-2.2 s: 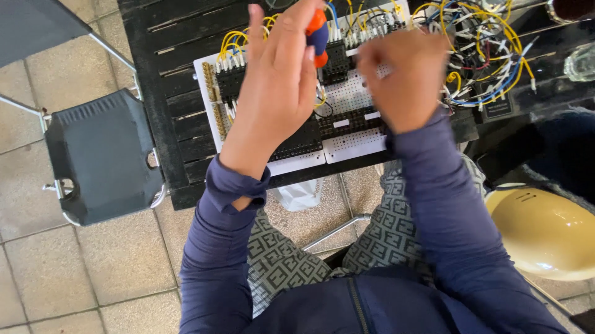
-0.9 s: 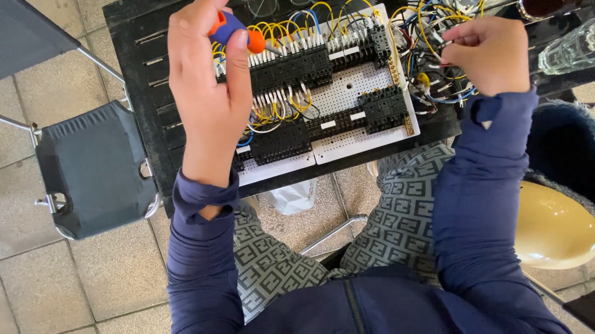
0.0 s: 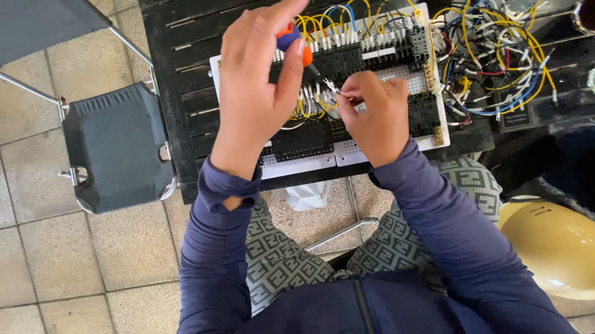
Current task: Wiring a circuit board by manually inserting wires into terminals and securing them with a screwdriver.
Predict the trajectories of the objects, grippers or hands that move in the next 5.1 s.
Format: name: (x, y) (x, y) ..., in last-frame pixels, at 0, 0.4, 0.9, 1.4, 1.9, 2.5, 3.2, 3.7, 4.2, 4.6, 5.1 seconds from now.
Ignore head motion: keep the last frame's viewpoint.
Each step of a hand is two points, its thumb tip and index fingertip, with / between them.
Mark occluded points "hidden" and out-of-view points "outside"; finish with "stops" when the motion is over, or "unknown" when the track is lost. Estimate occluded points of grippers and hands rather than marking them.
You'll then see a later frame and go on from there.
blue and orange screwdriver: (301, 51) (310, 56) (317, 42) (319, 56) (311, 17) hidden hidden (321, 50) (327, 58) (328, 49) (316, 51)
short black wire with white ends: (340, 94) (337, 99) (338, 103) (345, 107) (345, 109) (345, 112) (341, 108) (341, 106) (344, 106) (341, 104) (337, 100)
left hand: (295, 41)/(301, 4) (303, 54)/(326, 15) (323, 63)/(353, 18) (327, 54)/(330, 4) (331, 51)/outside (340, 39)/(352, 5) (361, 29)/(338, 5) (357, 28)/(324, 2) (365, 34)/(334, 8) (352, 34)/(332, 22) (345, 33)/(317, 26)
right hand: (345, 96)/(348, 95) (340, 103)/(343, 102) (338, 102)/(341, 105) (341, 101)/(340, 104) (340, 101)/(342, 105) (342, 101)/(342, 108) (341, 100)/(342, 110) (336, 99)/(337, 101) (341, 99)/(345, 110) (338, 97)/(336, 100) (338, 92)/(332, 94)

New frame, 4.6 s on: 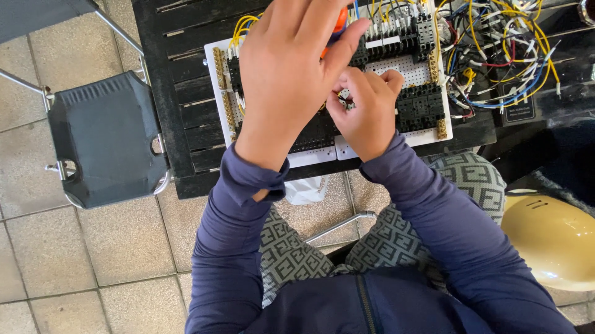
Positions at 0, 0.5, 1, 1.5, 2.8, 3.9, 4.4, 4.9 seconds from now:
blue and orange screwdriver: (335, 35) (322, 37) (323, 32) (324, 35) (319, 38) (319, 36) (327, 26) (335, 27)
left hand: (361, 19)/(340, 5) (354, 18)/(324, 9) (340, 20)/(325, 2) (329, 33)/outside (331, 32)/(328, 5) (340, 29)/(325, 7) (325, 31)/(330, 15) (328, 36)/(341, 16)
right hand: (340, 88)/(339, 91) (340, 83)/(334, 85) (342, 80)/(339, 91) (337, 77)/(345, 88) (333, 66)/(337, 93) (341, 67)/(342, 96) (340, 69)/(341, 95) (345, 72)/(344, 95)

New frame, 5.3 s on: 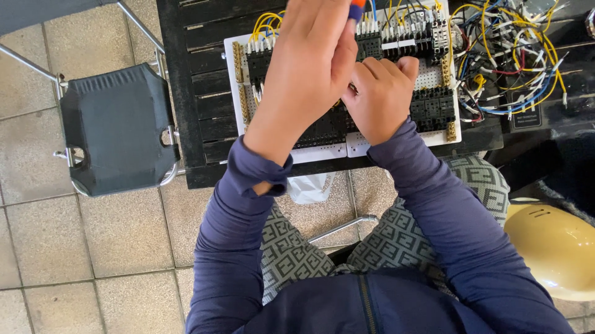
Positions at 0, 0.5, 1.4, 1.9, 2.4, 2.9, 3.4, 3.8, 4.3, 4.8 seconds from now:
blue and orange screwdriver: (355, 15) (362, 35) (361, 27) (354, 20) (352, 20) (371, 35) (387, 39) (387, 38) (383, 40) (376, 37)
short black wire with white ends: hidden (355, 95) (366, 88) (366, 91) (361, 96) (359, 99) (379, 91) (379, 89) (378, 90) (365, 93)
left hand: (344, 27)/outside (376, 37)/outside (361, 30)/outside (357, 17)/outside (360, 10)/outside (384, 20)/outside (393, 30)/(412, 7) (392, 26)/(413, 6) (388, 29)/(408, 8) (381, 26)/(400, 4)
right hand: (357, 65)/(363, 91) (357, 94)/(374, 78) (376, 74)/(378, 73) (375, 79)/(372, 61) (365, 87)/(369, 70) (363, 89)/(375, 85) (364, 79)/(378, 83) (363, 79)/(378, 83) (368, 81)/(379, 87) (363, 87)/(370, 101)

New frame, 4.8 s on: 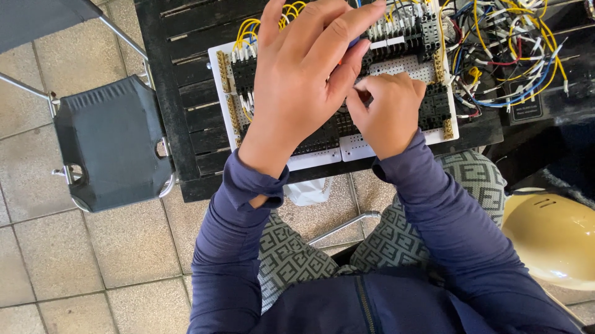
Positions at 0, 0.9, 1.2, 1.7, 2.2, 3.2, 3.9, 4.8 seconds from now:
blue and orange screwdriver: (354, 44) (356, 43) (352, 44) (352, 45) (343, 49) (370, 38) (372, 43) (366, 46)
short black wire with white ends: (353, 95) hidden hidden hidden (344, 103) hidden hidden (346, 89)
left hand: (358, 31)/(375, 9) (359, 33)/(379, 8) (357, 31)/(375, 7) (351, 31)/(372, 10) (355, 33)/(369, 10) (359, 40)/(392, 2) (365, 37)/(395, 3) (364, 40)/(384, 4)

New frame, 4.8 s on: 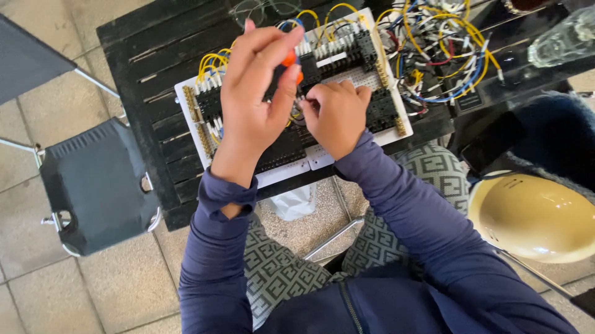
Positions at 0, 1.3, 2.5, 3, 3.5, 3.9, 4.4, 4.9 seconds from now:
blue and orange screwdriver: (292, 69) (281, 69) (282, 71) (281, 66) (274, 58) (268, 34) (284, 51) (291, 56)
short red wire with white ends: (448, 59) hidden (446, 51) (460, 38) (332, 80) stops
left hand: (289, 64)/(298, 33) (290, 77)/(271, 43) (289, 71)/(277, 26) (285, 67)/(268, 18) (278, 52)/(266, 6) (292, 53)/(294, 3) (295, 37)/(286, 22) (318, 44)/(292, 37)
right hand: (303, 104)/(313, 107) (426, 20)/(420, 5) (427, 50)/(431, 51) (446, 28)/(442, 34) (310, 99)/(308, 100) (308, 97)/(310, 106) (305, 94)/(302, 98) (309, 93)/(305, 102)

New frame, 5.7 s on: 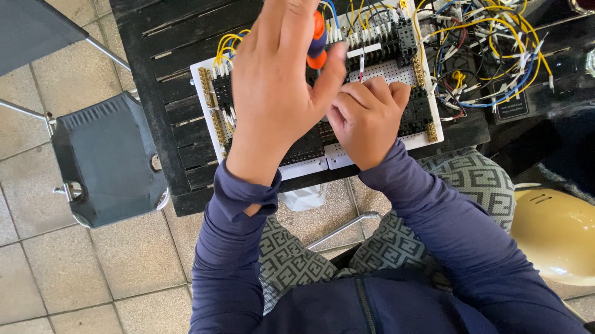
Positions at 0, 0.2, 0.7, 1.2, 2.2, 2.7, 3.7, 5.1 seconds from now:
blue and orange screwdriver: (317, 50) (313, 48) (315, 52) (317, 53) (322, 55) (319, 50) (339, 57) (340, 65)
short red wire with white ends: (361, 79) (361, 79) (360, 79) (362, 77) (352, 71) (339, 92) (346, 96) hidden
left hand: (333, 39)/outside (342, 35)/outside (337, 36)/outside (359, 45)/(336, 3) (344, 52)/(344, 5) (331, 48)/outside (340, 59)/(367, 15) (342, 61)/(370, 25)
right hand: (335, 89)/(334, 103) (332, 89)/(328, 97) (333, 89)/(335, 107) (332, 91)/(340, 109) (331, 93)/(340, 107) (343, 83)/(341, 68) (343, 93)/(348, 104) (344, 91)/(351, 106)

